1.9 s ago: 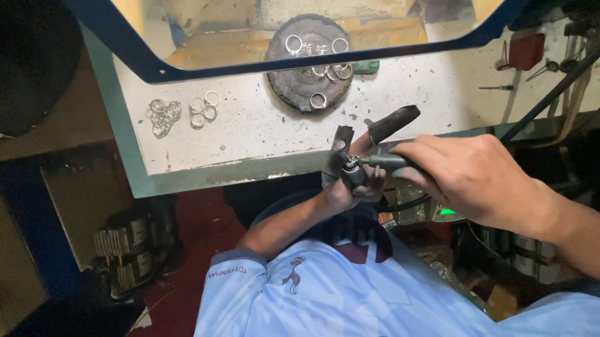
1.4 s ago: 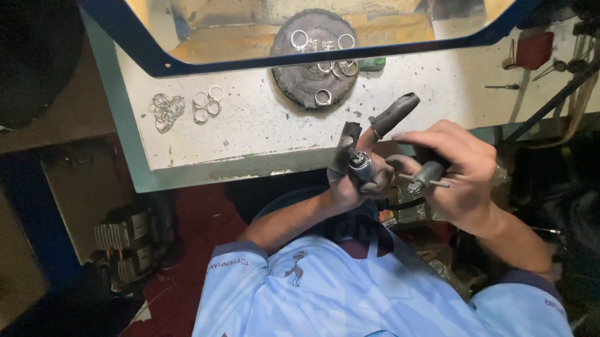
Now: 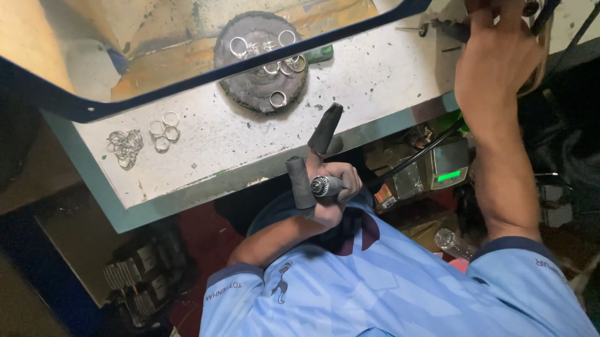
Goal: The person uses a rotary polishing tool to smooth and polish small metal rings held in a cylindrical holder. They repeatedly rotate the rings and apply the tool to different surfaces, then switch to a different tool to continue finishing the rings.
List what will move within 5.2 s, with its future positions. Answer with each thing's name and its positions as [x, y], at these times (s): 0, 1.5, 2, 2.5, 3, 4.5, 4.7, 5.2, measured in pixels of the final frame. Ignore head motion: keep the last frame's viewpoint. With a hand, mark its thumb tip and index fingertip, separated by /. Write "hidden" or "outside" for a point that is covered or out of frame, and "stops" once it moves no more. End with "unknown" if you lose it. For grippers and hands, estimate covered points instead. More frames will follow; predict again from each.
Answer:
rotary tool handpiece: [326, 186] [305, 187] [301, 185] [299, 179] [299, 179] [295, 161] [299, 161] [295, 166]
black-handled chuck key: [457, 30] [374, 82] [377, 90] [373, 136] [338, 148] [293, 140] [303, 130] [311, 140]
small polishing wheel bit: hidden [337, 92] [337, 99] [318, 160] [247, 176] hidden [238, 138] [233, 145]
left hand: [298, 169]/[327, 119] [272, 170]/[323, 147] [267, 170]/[303, 117] [268, 167]/[310, 143] [269, 153]/[297, 109] [274, 134]/[316, 161] [275, 135]/[314, 174] [271, 133]/[304, 187]
right hand: [476, 29]/[481, 8] [365, 88]/[350, 79] [360, 88]/[355, 85] [326, 137]/[334, 144] [300, 161]/[294, 140] [265, 155]/[260, 134] [282, 147]/[268, 108] [322, 136]/[309, 136]

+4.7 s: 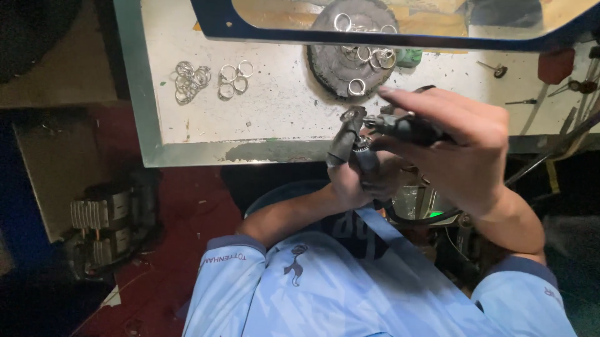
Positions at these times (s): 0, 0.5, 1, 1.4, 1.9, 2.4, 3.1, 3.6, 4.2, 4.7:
rotary tool handpiece: [367, 158] [363, 161] [361, 170] [361, 175] [357, 173] [360, 173] [368, 166] [373, 164] [389, 169] [396, 164]
black-handled chuck key: [411, 129] [413, 140] [404, 155] [406, 161] [400, 161] [400, 160] [408, 161] [410, 156] [451, 159] [470, 93]
small polishing wheel bit: [350, 116] [346, 118] [340, 126] [340, 131] [338, 131] [347, 135] [363, 131] [370, 131] [388, 151] [380, 143]
left hand: [353, 126]/[376, 175] [352, 122]/[364, 184] [348, 153]/[361, 189] [344, 155]/[366, 194] [357, 154]/[366, 191] [338, 145]/[375, 181] [354, 135]/[397, 159] [362, 130]/[405, 125] [378, 165]/[394, 147] [385, 146]/[402, 176]
right hand: [374, 139]/[389, 97] [429, 141]/[413, 137] [421, 157]/[404, 150] [426, 172]/[403, 158] [423, 175]/[421, 151] [411, 176]/[418, 144] [409, 174]/[411, 158] [419, 163]/[423, 150] [462, 163]/[457, 158] [461, 108]/[478, 81]

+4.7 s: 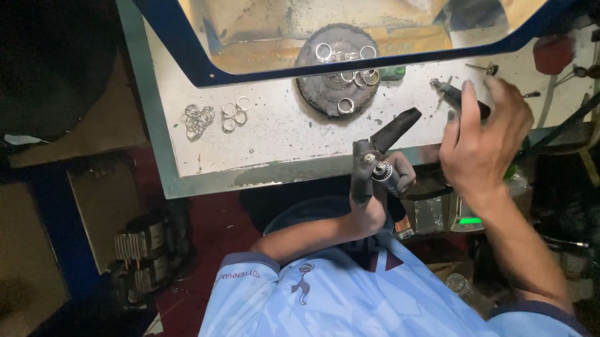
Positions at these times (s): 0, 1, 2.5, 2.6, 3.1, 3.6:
rotary tool handpiece: [387, 178] [371, 129] [352, 102] [350, 103] [409, 115] [419, 102]
small polishing wheel bit: [369, 159] [348, 106] [331, 73] [329, 73] [400, 74] [404, 67]
left hand: [371, 162]/[397, 187] [291, 189]/[297, 140] [307, 117]/[313, 109] [312, 109]/[310, 106] [339, 107]/[318, 107] [340, 117]/[317, 119]
right hand: [454, 115]/[463, 88] [365, 123]/[366, 114] [343, 106]/[354, 86] [339, 107]/[350, 88] [402, 118]/[419, 98] [414, 104]/[425, 84]

